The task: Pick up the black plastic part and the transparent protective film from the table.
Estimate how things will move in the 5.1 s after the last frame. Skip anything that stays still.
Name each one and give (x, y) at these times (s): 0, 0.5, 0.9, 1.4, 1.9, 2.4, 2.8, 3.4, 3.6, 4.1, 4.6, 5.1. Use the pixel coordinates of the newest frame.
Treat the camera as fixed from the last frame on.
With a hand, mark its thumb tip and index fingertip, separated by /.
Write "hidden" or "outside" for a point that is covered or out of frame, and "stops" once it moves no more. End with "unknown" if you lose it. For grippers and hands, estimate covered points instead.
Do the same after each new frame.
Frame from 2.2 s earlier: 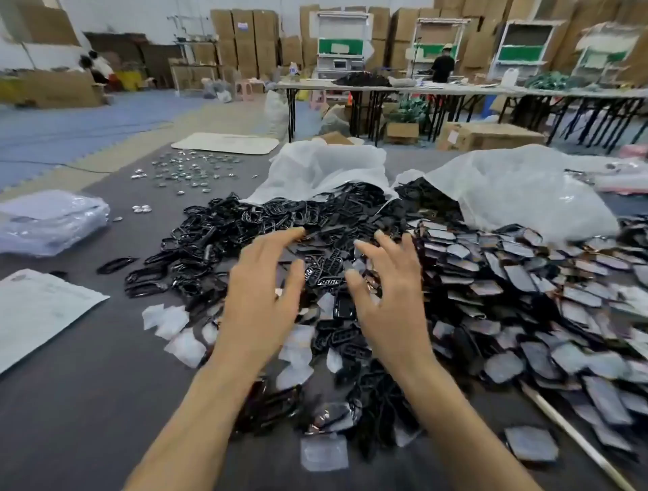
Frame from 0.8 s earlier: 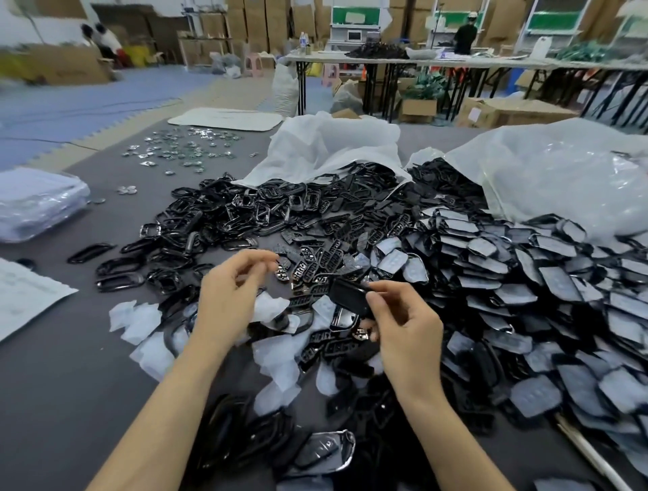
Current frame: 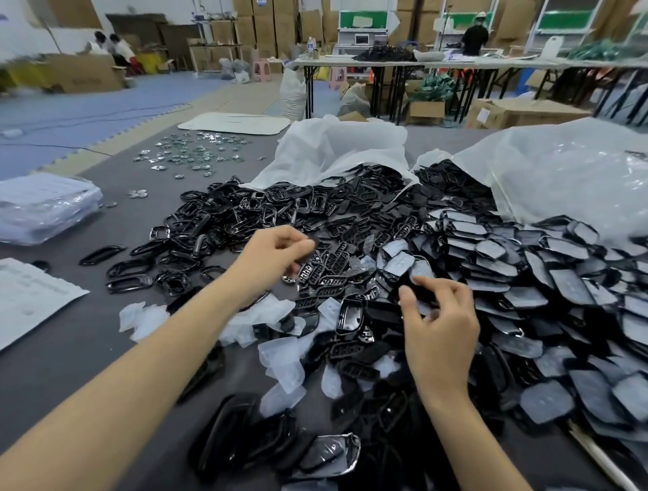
black plastic button insert: (420, 292) (382, 293) (387, 294) (392, 296) (386, 298) (390, 298) (393, 322) (430, 303) (423, 300) (414, 309) (412, 310) (421, 312)
glossy black plastic frame: hidden hidden hidden hidden hidden (353, 296) (375, 323) (394, 311) (383, 303) (368, 293) stops
left hand: (313, 246)/(312, 249) (332, 292)/(339, 295) (256, 285)/(266, 274) (250, 269)/(258, 275) (245, 292)/(253, 270) (349, 278)/(351, 251) (364, 312)/(366, 288) (378, 329)/(381, 309) (368, 321)/(367, 302) (352, 308)/(345, 296) (352, 309)/(344, 297) (357, 311)/(348, 302)
right hand: (403, 285)/(409, 274) (377, 298)/(383, 298) (383, 298)/(387, 289) (386, 299)/(391, 293) (383, 300)/(388, 288) (392, 295)/(399, 279) (396, 315)/(390, 320) (430, 300)/(432, 282) (418, 305)/(422, 286) (418, 310)/(418, 304) (416, 312)/(415, 304) (421, 315)/(431, 309)

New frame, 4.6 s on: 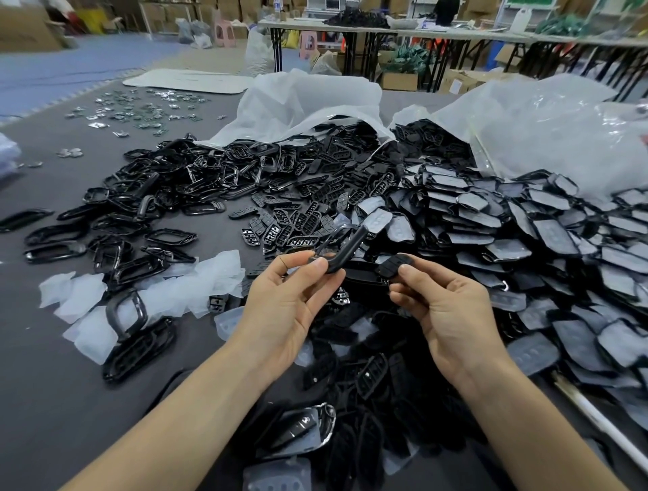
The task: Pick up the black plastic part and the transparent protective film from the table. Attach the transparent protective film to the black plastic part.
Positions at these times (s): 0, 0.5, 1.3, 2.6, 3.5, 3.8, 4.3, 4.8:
black plastic button insert: (392, 266) (402, 267) (406, 258) (377, 274) (375, 310) (376, 346) (266, 243) (297, 259)
glossy black plastic frame: (341, 249) (344, 251) (356, 253) (374, 278) (374, 311) (375, 346) (266, 244) (297, 259)
transparent protective film: hidden hidden hidden hidden (294, 279) (294, 279) (330, 252) (357, 233)
left hand: (324, 265)/(315, 254) (330, 267)/(320, 259) (340, 274)/(334, 276) (361, 292)/(370, 270) (371, 312)/(399, 309) (385, 346)/(411, 309) (270, 239)/(296, 222) (296, 255)/(297, 242)
right hand: (396, 268)/(395, 260) (401, 271)/(413, 263) (404, 269)/(412, 254) (383, 282)/(379, 272) (383, 285)/(364, 279) (393, 323)/(375, 330) (285, 277)/(297, 265) (362, 227)/(363, 231)

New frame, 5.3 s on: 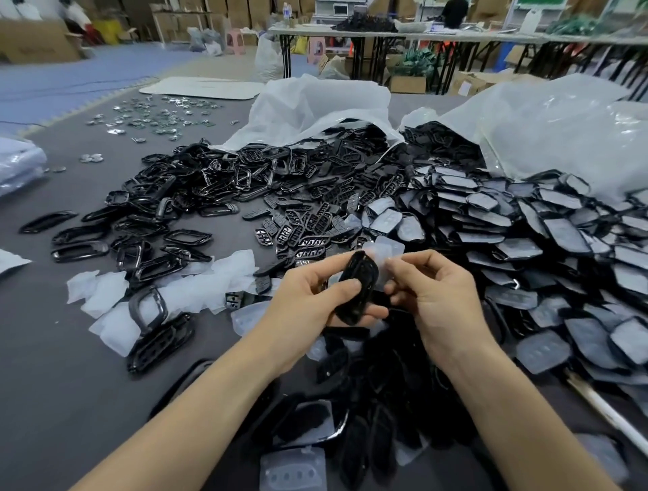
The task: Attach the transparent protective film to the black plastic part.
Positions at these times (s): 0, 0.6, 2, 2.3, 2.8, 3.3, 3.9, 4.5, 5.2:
black plastic button insert: (356, 286) (331, 263) (339, 272) (339, 272) (343, 273) (354, 260) (363, 280) (371, 286) (367, 282)
glossy black plastic frame: (356, 288) (331, 263) (339, 272) (339, 272) (343, 273) (352, 265) (362, 281) (371, 287) (367, 283)
transparent protective film: (383, 258) (409, 248) (398, 268) (387, 266) (377, 272) (359, 290) (367, 283) (372, 285) (367, 280)
left hand: (359, 283)/(377, 254) (331, 260)/(340, 239) (336, 277)/(348, 248) (338, 275)/(349, 247) (339, 279)/(351, 251) (359, 277)/(364, 258) (370, 284)/(372, 269) (369, 291)/(380, 271) (370, 284)/(376, 267)
right hand: (384, 261)/(393, 264) (418, 240)/(417, 244) (391, 256)/(398, 246) (387, 258)/(387, 254) (384, 258)/(384, 257) (358, 272)/(364, 275) (364, 262)/(370, 262) (371, 272)/(383, 257) (369, 269)/(367, 246)

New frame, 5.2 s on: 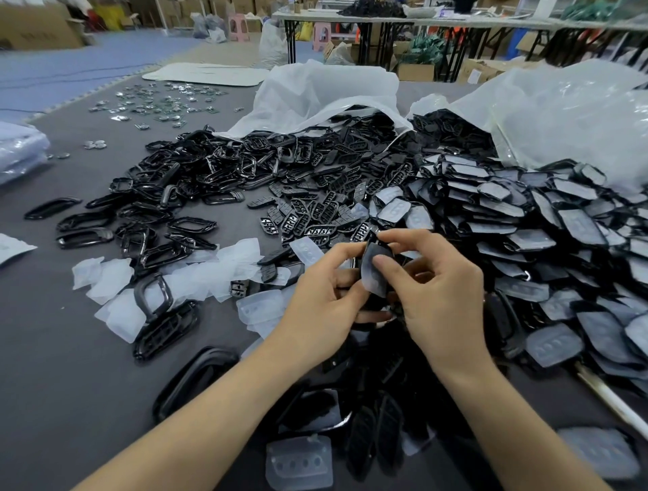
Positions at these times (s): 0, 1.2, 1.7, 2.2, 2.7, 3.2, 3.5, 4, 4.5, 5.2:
black plastic button insert: (376, 271) (382, 280) (384, 283) (381, 284) (382, 280) (378, 274) (378, 273) (383, 277) (386, 282) (388, 282)
glossy black plastic frame: (376, 272) (382, 281) (384, 284) (380, 285) (382, 281) (378, 275) (378, 274) (383, 278) (386, 283) (388, 283)
transparent protective film: (375, 269) (382, 280) (386, 281) (383, 283) (382, 278) (379, 270) (378, 269) (383, 275) (386, 281) (387, 281)
left hand: (378, 274)/(385, 256) (377, 287)/(390, 269) (371, 283)/(394, 266) (367, 274)/(397, 262) (381, 293)/(389, 284) (378, 286)/(384, 276) (377, 286)/(384, 276) (378, 289)/(388, 283) (382, 291)/(380, 258) (386, 291)/(383, 257)
right hand: (377, 259)/(376, 234) (384, 265)/(384, 256) (387, 266)/(389, 259) (386, 264)/(387, 257) (392, 262)/(392, 259) (393, 275)/(386, 251) (392, 271)/(386, 253) (398, 264)/(395, 263) (392, 258)/(385, 262) (395, 255)/(385, 261)

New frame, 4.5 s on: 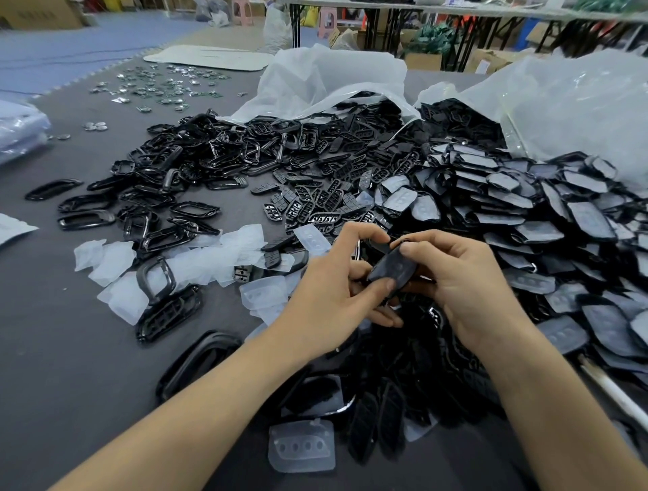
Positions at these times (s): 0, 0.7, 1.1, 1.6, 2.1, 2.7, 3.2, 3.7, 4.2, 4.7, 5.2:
black plastic button insert: (392, 270) (393, 270) (394, 274) (395, 281) (394, 270) (384, 262) (382, 263) (376, 262) (373, 260) (397, 254) (393, 249)
glossy black plastic frame: (392, 271) (393, 271) (394, 275) (395, 282) (394, 271) (384, 263) (382, 264) (376, 263) (373, 261) (397, 254) (392, 251)
transparent protective film: (392, 269) (393, 269) (394, 273) (395, 280) (394, 268) (385, 260) (383, 261) (377, 260) (375, 258) (399, 249) hidden
left hand: (387, 278)/(387, 246) (391, 279)/(390, 245) (391, 281)/(393, 247) (389, 287)/(398, 251) (388, 272)/(391, 241) (369, 257)/(381, 238) (360, 251)/(372, 235) (350, 249)/(364, 234) (358, 251)/(364, 239) (374, 256)/(393, 237) (371, 247)/(398, 242)
right hand: (398, 247)/(391, 250) (401, 243)/(391, 249) (394, 255)/(395, 254) (398, 260)/(395, 258) (397, 246)/(392, 254) (404, 242)/(385, 258) (395, 246)/(391, 261) (395, 240)/(375, 249) (390, 247)/(382, 238) (408, 236)/(399, 240) (419, 234)/(419, 246)

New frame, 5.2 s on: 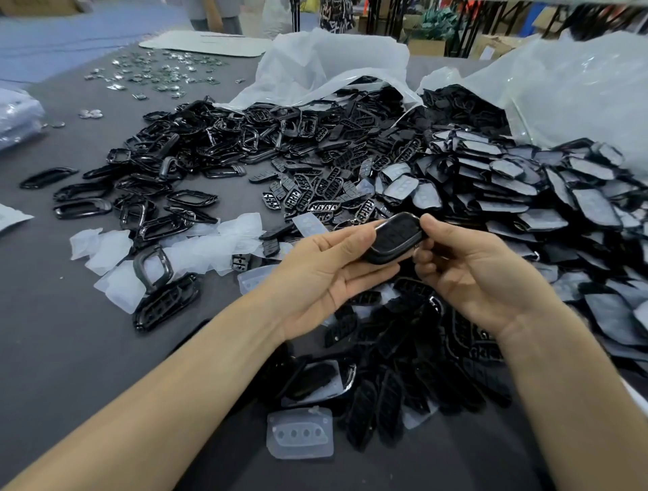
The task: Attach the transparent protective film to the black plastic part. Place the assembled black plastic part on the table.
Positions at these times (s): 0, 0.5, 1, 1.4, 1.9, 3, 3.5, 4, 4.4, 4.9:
black plastic button insert: (393, 237) (396, 226) (396, 221) (387, 224) (405, 243) outside hidden hidden hidden hidden
glossy black plastic frame: (392, 239) (395, 228) (395, 223) (386, 225) (405, 244) outside hidden hidden hidden hidden
transparent protective film: hidden hidden hidden hidden (406, 240) outside hidden hidden hidden hidden
black plastic button insert: hidden hidden hidden hidden hidden hidden hidden (351, 214) (355, 226) (367, 221)
left hand: (371, 235)/(399, 230) (377, 233)/(409, 222) (371, 236)/(384, 231) (365, 228)/(376, 222) (377, 254)/(395, 242) (300, 233)/(287, 196) (293, 232)/(300, 201) (335, 214)/(343, 170) (348, 226)/(361, 212) (309, 210)/(325, 188)
right hand: (420, 221)/(420, 233) (426, 207)/(429, 229) (428, 204)/(416, 217) (418, 211)/(398, 218) (410, 225)/(403, 217) outside outside (348, 225)/(352, 209) (365, 229)/(370, 215) (371, 216)/(370, 216)

